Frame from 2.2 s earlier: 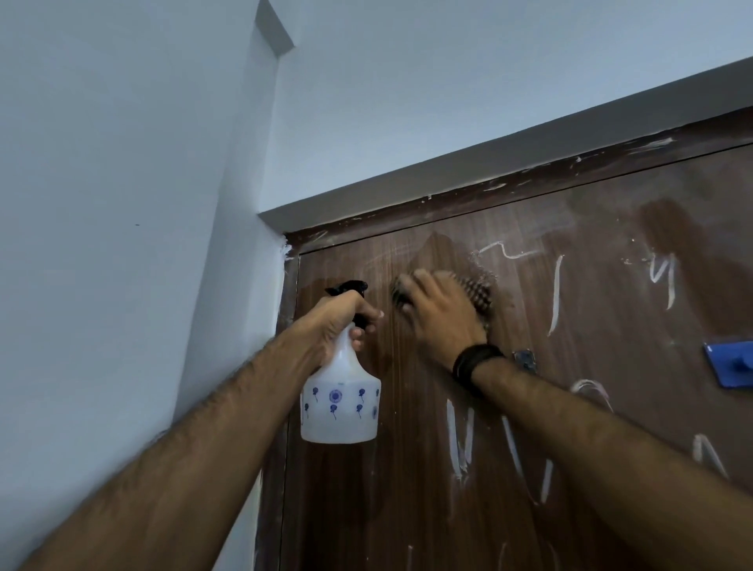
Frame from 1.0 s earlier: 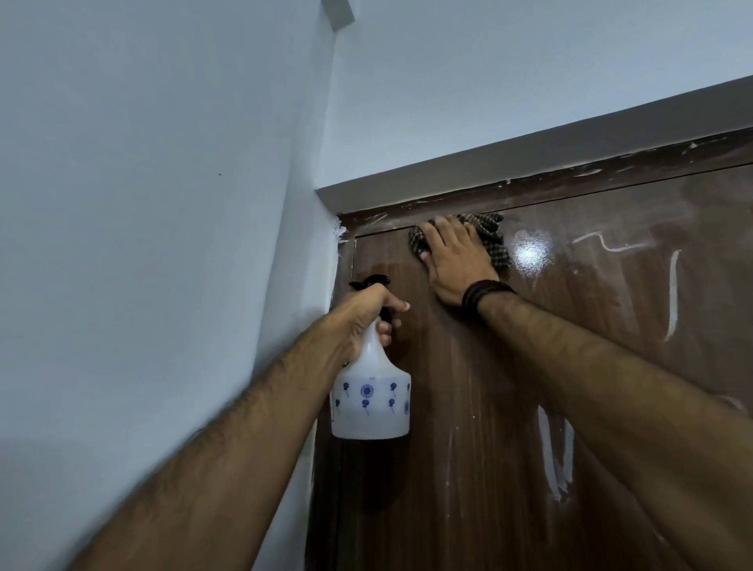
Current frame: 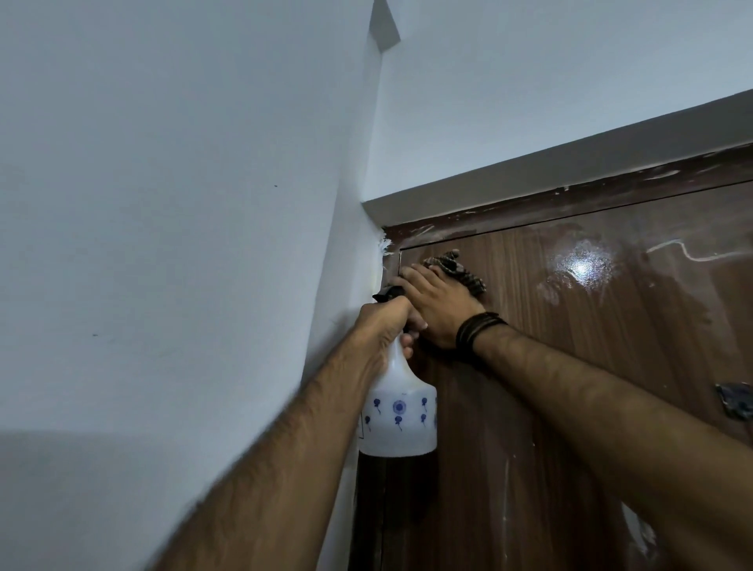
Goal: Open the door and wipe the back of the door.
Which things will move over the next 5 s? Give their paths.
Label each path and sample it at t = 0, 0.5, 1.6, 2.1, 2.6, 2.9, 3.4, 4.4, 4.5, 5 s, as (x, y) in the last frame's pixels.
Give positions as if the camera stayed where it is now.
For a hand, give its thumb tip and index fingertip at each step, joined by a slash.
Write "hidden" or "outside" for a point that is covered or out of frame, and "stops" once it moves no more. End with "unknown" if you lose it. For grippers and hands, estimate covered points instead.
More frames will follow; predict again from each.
white spray bottle with blue flowers: (398, 399) (396, 406) (471, 430) (644, 462) (722, 465) (699, 448) (616, 420) (517, 389) (513, 393) (596, 404)
checkered cloth: (445, 273) (427, 278) (575, 322) outside outside outside outside (601, 236) (558, 247) (701, 228)
left hand: (421, 330)/(422, 318) (421, 338)/(423, 328) (518, 350)/(516, 339) (701, 373)/(702, 366) outside outside (666, 330)/(656, 325) (562, 294)/(558, 296) (556, 299)/(553, 300) (644, 308)/(640, 308)
right hand: (405, 309)/(396, 272) (402, 322)/(381, 277) (539, 347)/(520, 302) outside outside outside (733, 279)/(716, 241) (550, 249)/(544, 216) (521, 268)/(509, 229) (647, 236)/(633, 206)

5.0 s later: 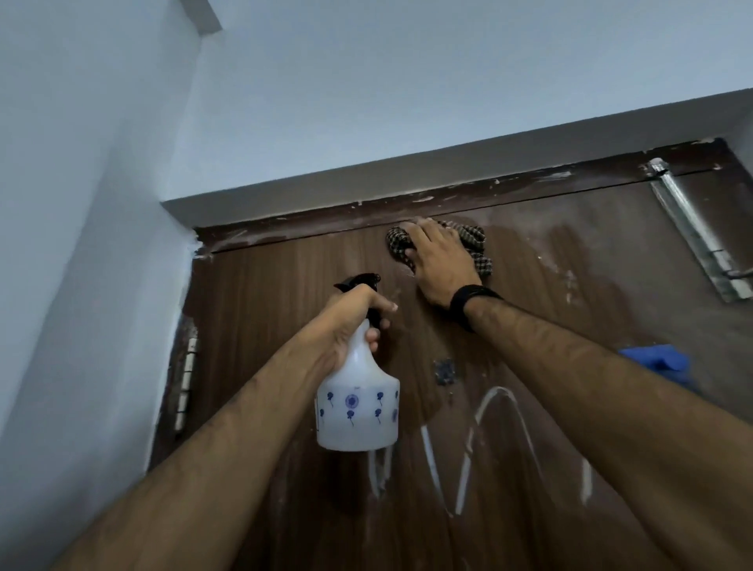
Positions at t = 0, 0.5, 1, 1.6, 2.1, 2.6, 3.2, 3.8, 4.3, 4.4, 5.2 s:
white spray bottle with blue flowers: (358, 391) (502, 399) (578, 420) (546, 416) (535, 388) (529, 391) (594, 372) (601, 374) (495, 365) (479, 364) (347, 363)
checkered cloth: (444, 245) (627, 227) (678, 278) (632, 283) (585, 223) (593, 219) (667, 239) (665, 251) (550, 257) (519, 266) (389, 249)
left hand: (392, 310)/(393, 310) (541, 310)/(540, 312) (618, 331)/(618, 331) (578, 327)/(577, 327) (570, 297)/(567, 297) (562, 302)/(560, 304) (636, 279)/(631, 281) (630, 288)/(620, 288) (527, 284)/(525, 285) (513, 287)/(510, 284) (394, 280)/(392, 282)
right hand: (411, 250)/(404, 225) (628, 223)/(611, 203) (626, 287)/(630, 248) (587, 311)/(570, 266) (541, 231)/(542, 198) (548, 224)/(549, 190) (619, 239)/(622, 207) (620, 258)/(620, 220) (505, 277)/(498, 235) (478, 296)/(467, 251) (355, 276)/(347, 229)

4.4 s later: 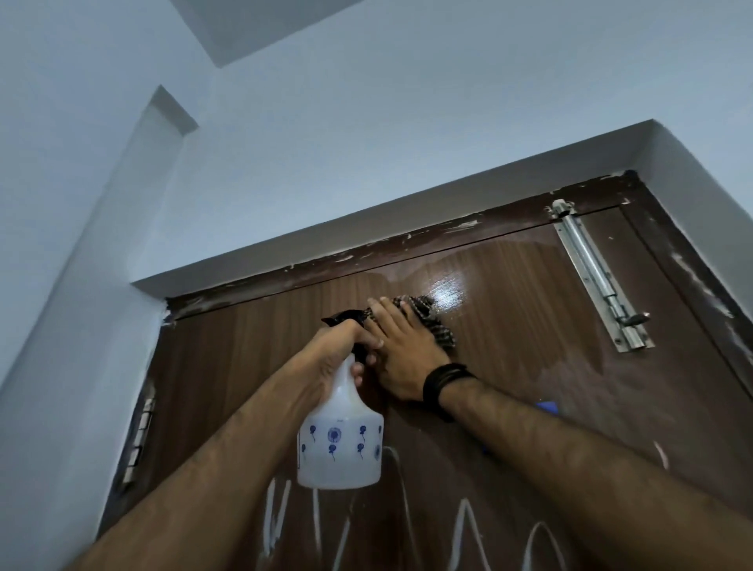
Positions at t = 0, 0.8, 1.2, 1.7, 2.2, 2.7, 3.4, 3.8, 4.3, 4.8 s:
white spray bottle with blue flowers: (341, 425) (229, 425) (220, 477) outside outside outside outside outside outside outside
checkered cloth: (412, 320) (308, 307) (326, 315) (429, 392) (435, 397) (416, 462) (398, 558) outside (331, 485) (324, 500)
left hand: (380, 347)/(383, 343) (273, 346)/(280, 346) (271, 390)/(273, 392) (349, 501)/(353, 502) (374, 548)/(371, 549) outside outside outside outside outside
right hand: (370, 352)/(362, 309) (277, 335)/(269, 293) (300, 328)/(289, 303) (411, 389)/(413, 355) (403, 405)/(397, 366) (385, 477)/(379, 431) (368, 566)/(368, 508) outside/(331, 559) (308, 495)/(310, 463) (313, 515)/(300, 473)

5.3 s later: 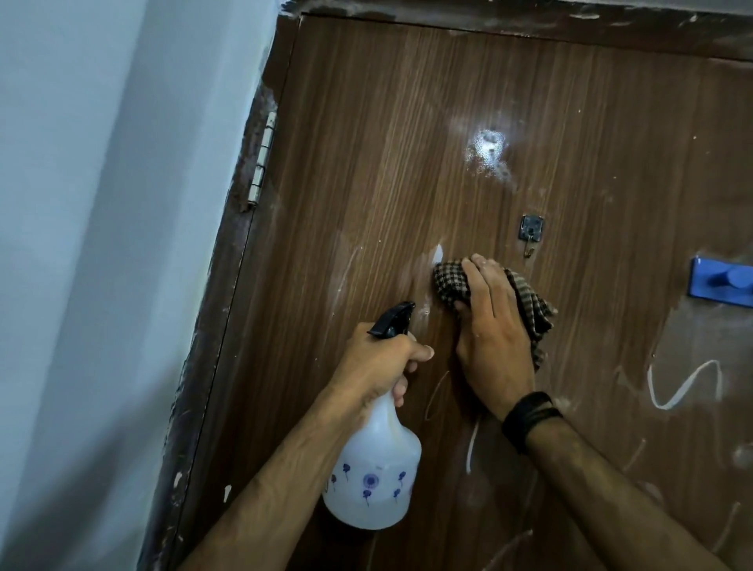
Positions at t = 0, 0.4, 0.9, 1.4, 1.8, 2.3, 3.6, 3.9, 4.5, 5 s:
white spray bottle with blue flowers: (374, 456) (327, 462) (291, 445) (278, 467) (256, 445) (253, 442) (231, 446) (234, 441) (222, 448) (255, 451)
checkered cloth: (495, 298) (443, 293) (440, 233) (403, 280) (371, 287) (363, 237) (314, 229) (308, 212) (307, 219) (415, 194)
left hand: (429, 350)/(419, 355) (382, 357)/(372, 356) (348, 343)/(339, 346) (341, 363)/(329, 364) (315, 336)/(310, 341) (304, 333)/(299, 336) (267, 336)/(258, 341) (268, 336)/(260, 341) (266, 343)/(255, 342) (311, 353)/(304, 350)
right hand: (468, 306)/(470, 262) (418, 309)/(414, 266) (415, 238)/(418, 200) (377, 289)/(379, 248) (337, 302)/(340, 258) (325, 246)/(335, 207) (275, 233)/(287, 194) (269, 219)/(280, 183) (270, 230)/(280, 196) (377, 195)/(392, 161)

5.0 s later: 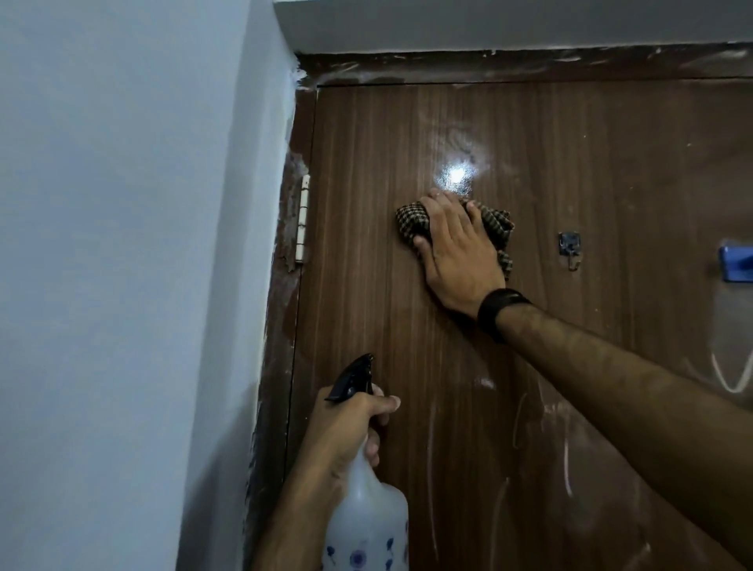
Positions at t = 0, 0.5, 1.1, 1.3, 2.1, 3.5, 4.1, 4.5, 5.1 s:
white spray bottle with blue flowers: (366, 516) (397, 529) outside outside outside outside outside outside outside
checkered cloth: (456, 228) (494, 313) (609, 351) (650, 387) (668, 475) (592, 473) (575, 429) (553, 505) (535, 505)
left hand: (395, 400)/(388, 398) (436, 403)/(426, 404) (588, 455)/(579, 456) (629, 498)/(618, 500) outside outside (553, 564)/outside outside outside
right hand: (422, 235)/(428, 202) (461, 325)/(461, 286) (589, 359)/(599, 324) (636, 385)/(656, 353) (655, 491)/(665, 448) (559, 476)/(576, 432) (539, 431)/(552, 385) (514, 517)/(519, 460) (505, 518)/(499, 464)

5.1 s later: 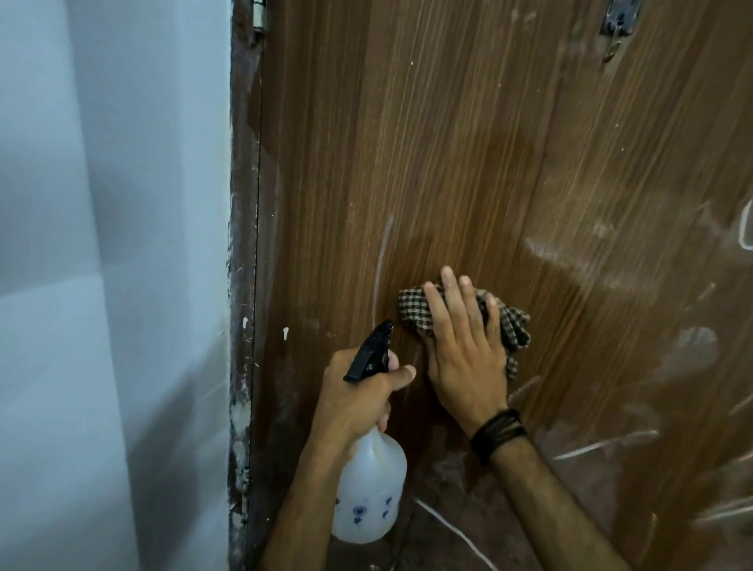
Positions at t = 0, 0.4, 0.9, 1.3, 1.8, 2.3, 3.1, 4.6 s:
white spray bottle with blue flowers: (369, 474) (370, 459) (372, 431) (358, 442) (339, 436) (308, 433) (282, 441) (291, 494)
checkered cloth: (465, 319) (489, 258) (481, 293) (449, 320) (413, 263) (432, 183) (357, 246) (408, 242)
left hand: (408, 368)/(397, 374) (405, 357)/(395, 364) (395, 336)/(385, 340) (389, 346)/(376, 357) (370, 340)/(361, 346) (345, 339)/(333, 345) (321, 342)/(307, 349) (334, 385)/(324, 388)
right hand: (439, 326)/(439, 280) (456, 261)/(468, 216) (447, 300)/(461, 254) (417, 329)/(425, 284) (381, 274)/(387, 229) (394, 184)/(414, 134) (331, 260)/(330, 215) (381, 251)/(381, 205)

